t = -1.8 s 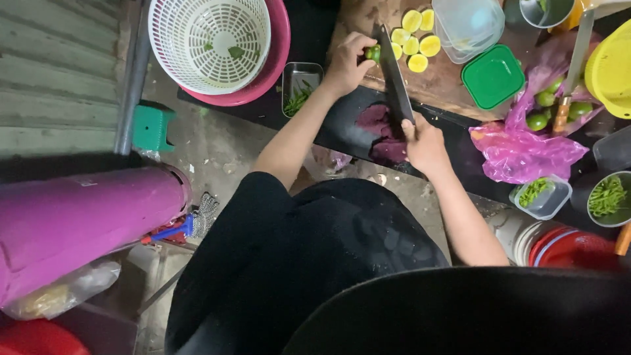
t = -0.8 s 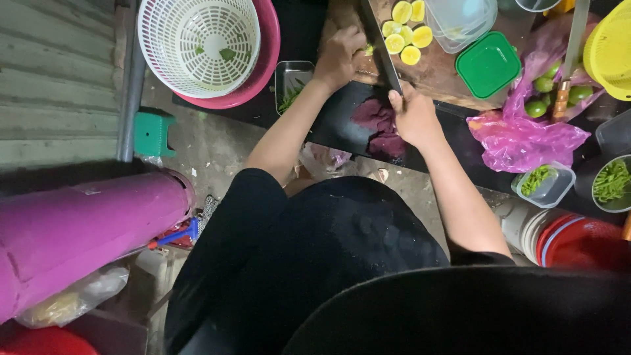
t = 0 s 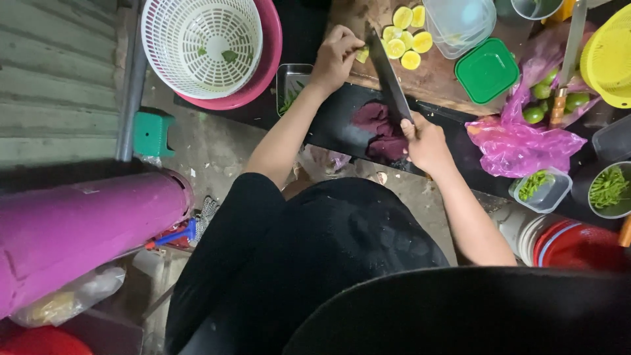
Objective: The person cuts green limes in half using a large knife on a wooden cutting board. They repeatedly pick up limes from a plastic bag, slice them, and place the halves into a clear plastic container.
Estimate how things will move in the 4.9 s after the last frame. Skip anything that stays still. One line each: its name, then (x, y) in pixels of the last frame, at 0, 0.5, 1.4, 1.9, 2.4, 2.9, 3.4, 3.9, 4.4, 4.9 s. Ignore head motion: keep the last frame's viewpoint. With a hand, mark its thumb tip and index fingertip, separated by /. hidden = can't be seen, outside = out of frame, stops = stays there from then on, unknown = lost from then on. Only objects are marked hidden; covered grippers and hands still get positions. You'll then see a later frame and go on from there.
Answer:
cleaver with wooden handle: (390, 81) (390, 88) (376, 72) (376, 70) (441, 117) (447, 128) (447, 98) (420, 80) (411, 83) (361, 105)
partly cut green lime: (362, 54) (362, 59) (358, 60) (361, 58) (333, 153) hidden hidden hidden hidden hidden
bunch of lime halves: (406, 45) (406, 45) (406, 45) (406, 45) (406, 45) (406, 45) (406, 45) (403, 46) (408, 44) (347, 60)
left hand: (357, 51)/(362, 46) (364, 59)/(363, 53) (366, 58)/(350, 67) (359, 58)/(361, 56) (333, 151)/(333, 145) (311, 122)/(284, 103) (325, 119)/(285, 88) (382, 78)/(382, 25) (404, 71)/(399, 27) (358, 83)/(343, 39)
right hand: (403, 119)/(400, 118) (404, 132)/(401, 118) (386, 112)/(385, 106) (385, 107)/(384, 104) (444, 149)/(439, 161) (447, 163)/(439, 172) (450, 129)/(442, 140) (424, 110)/(418, 124) (415, 115)/(410, 129) (375, 127)/(375, 142)

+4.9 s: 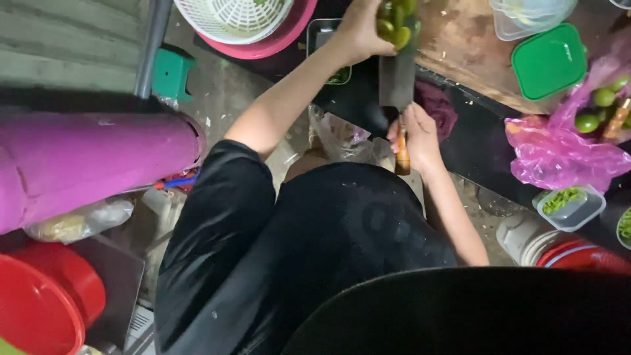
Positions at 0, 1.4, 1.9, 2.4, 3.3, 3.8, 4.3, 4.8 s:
cleaver with wooden handle: (397, 79) (485, 40) (448, 57) (357, 70) (504, 133) (511, 149) (476, 129) (471, 128)
bunch of lime halves: (394, 22) (326, 41) stops
small bunch of lime halves: hidden outside (440, 4) (327, 43) hidden hidden hidden hidden
clear rectangular lid: (532, 8) (532, 8) (532, 8) (532, 8) outside (407, 30) (331, 59) (329, 56)
left hand: (399, 52)/outside (459, 13)/outside (427, 24)/outside (331, 54)/(330, 23) (493, 16)/outside outside (326, 31)/(326, 26) (350, 86)/(340, 48)
right hand: (408, 106)/(404, 124) (478, 81)/(465, 98) (450, 92)/(442, 110) (373, 102)/(366, 110) (480, 177)/(460, 189) (484, 190)/(462, 201) (460, 173)/(444, 186) (455, 172)/(441, 185)

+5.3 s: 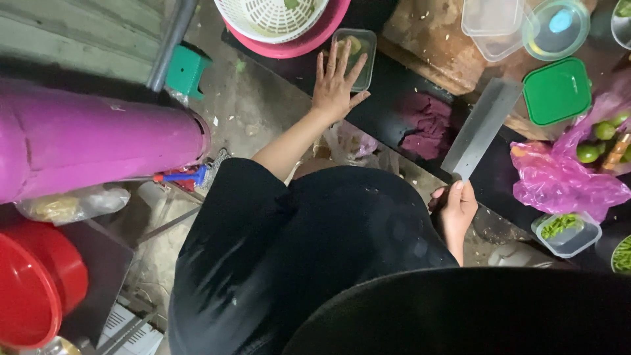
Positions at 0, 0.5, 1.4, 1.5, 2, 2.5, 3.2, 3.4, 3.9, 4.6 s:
cleaver with wooden handle: (477, 140) (494, 155) (586, 280) (585, 284) (615, 257) (491, 112) (449, 70) (449, 72) (452, 51) (452, 32)
green lime: (588, 154) (588, 154) (598, 155) (601, 156) (623, 163) (471, 43) (436, 33) stops
left hand: (370, 91)/(366, 54) (405, 52)/(402, 11) (586, 151)/(590, 156) (594, 147)/(590, 151) (610, 174)/outside (466, 50)/(476, 33) (434, 46)/(437, 24) (435, 45)/(438, 23) (435, 44)/(438, 24) (434, 41)/(432, 22)
right hand: (461, 181)/(445, 193) (472, 192)/(449, 205) (539, 290)/(518, 281) (541, 294)/(517, 288) (566, 276)/(542, 270) (475, 157)/(460, 156) (443, 117)/(448, 104) (444, 118)/(449, 102) (447, 98)/(450, 85) (447, 83)/(451, 74)

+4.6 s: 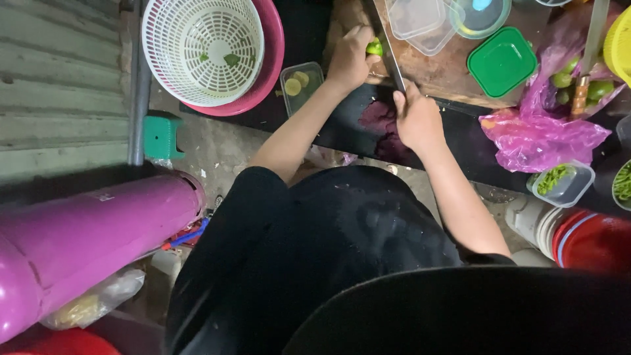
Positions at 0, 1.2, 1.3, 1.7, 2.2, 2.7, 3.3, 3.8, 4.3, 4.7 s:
cleaver with wooden handle: (388, 51) (403, 82) (404, 82) (399, 84) (393, 77) (391, 77) (402, 83) (397, 86) (397, 87) (394, 82)
left hand: (377, 57)/(369, 43) (376, 57)/(370, 48) (376, 56)/(368, 52) (371, 57)/(374, 46) (372, 58)/(371, 53) (370, 55)/(370, 51) (375, 58)/(374, 50) (374, 61)/(368, 60) (372, 59)/(367, 63) (370, 58)/(364, 64)
right hand: (400, 98)/(401, 86) (417, 124)/(417, 112) (416, 126)/(417, 113) (409, 127)/(412, 114) (404, 124)/(407, 111) (400, 118)/(402, 113) (416, 127)/(414, 115) (411, 129)/(413, 117) (410, 128)/(411, 117) (407, 125)/(407, 116)

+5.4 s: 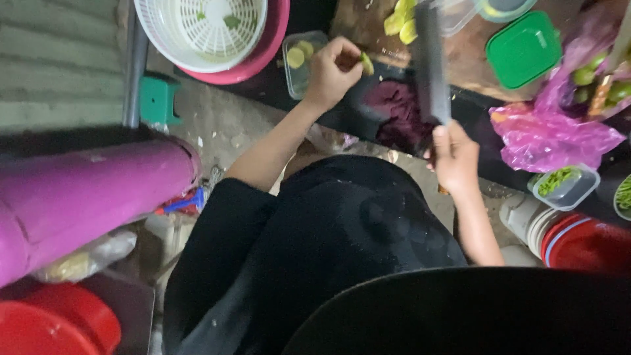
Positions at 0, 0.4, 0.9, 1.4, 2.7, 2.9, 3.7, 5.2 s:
cleaver with wooden handle: (434, 79) (452, 112) (596, 179) (595, 259) (433, 101) (398, 84) (390, 69) (383, 69)
green lime: (367, 64) (335, 143) hidden hidden hidden hidden hidden hidden
green lime: hidden hidden hidden hidden (385, 36) (363, 30) (364, 24) (378, 21)
left hand: (363, 63)/(357, 61) (336, 149)/(333, 135) (489, 134)/(495, 127) (570, 78)/(569, 81) (386, 54)/(393, 20) (364, 44)/(366, 15) (369, 38)/(362, 8) (372, 38)/(370, 15)
right hand: (439, 127)/(433, 137) (457, 156)/(444, 163) (552, 221)/(527, 224) (552, 280)/(528, 275) (436, 152)/(428, 147) (408, 131)/(401, 124) (396, 117)/(394, 108) (392, 122)/(404, 97)

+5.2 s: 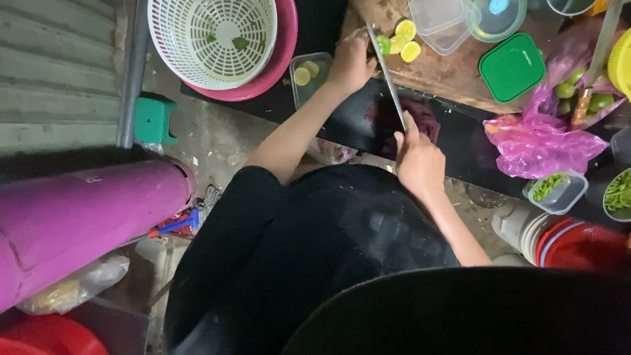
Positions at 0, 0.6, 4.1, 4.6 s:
cleaver with wooden handle: (390, 87) (419, 88) (422, 70) (409, 89)
green lime: (381, 45) (380, 45) (389, 30) (374, 34)
left hand: (375, 61)/(374, 40) (392, 46)/(391, 36) (396, 39)/(381, 13) (377, 41)/(372, 24)
right hand: (400, 135)/(410, 112) (426, 132)/(420, 152) (429, 116)/(424, 111) (419, 130)/(416, 124)

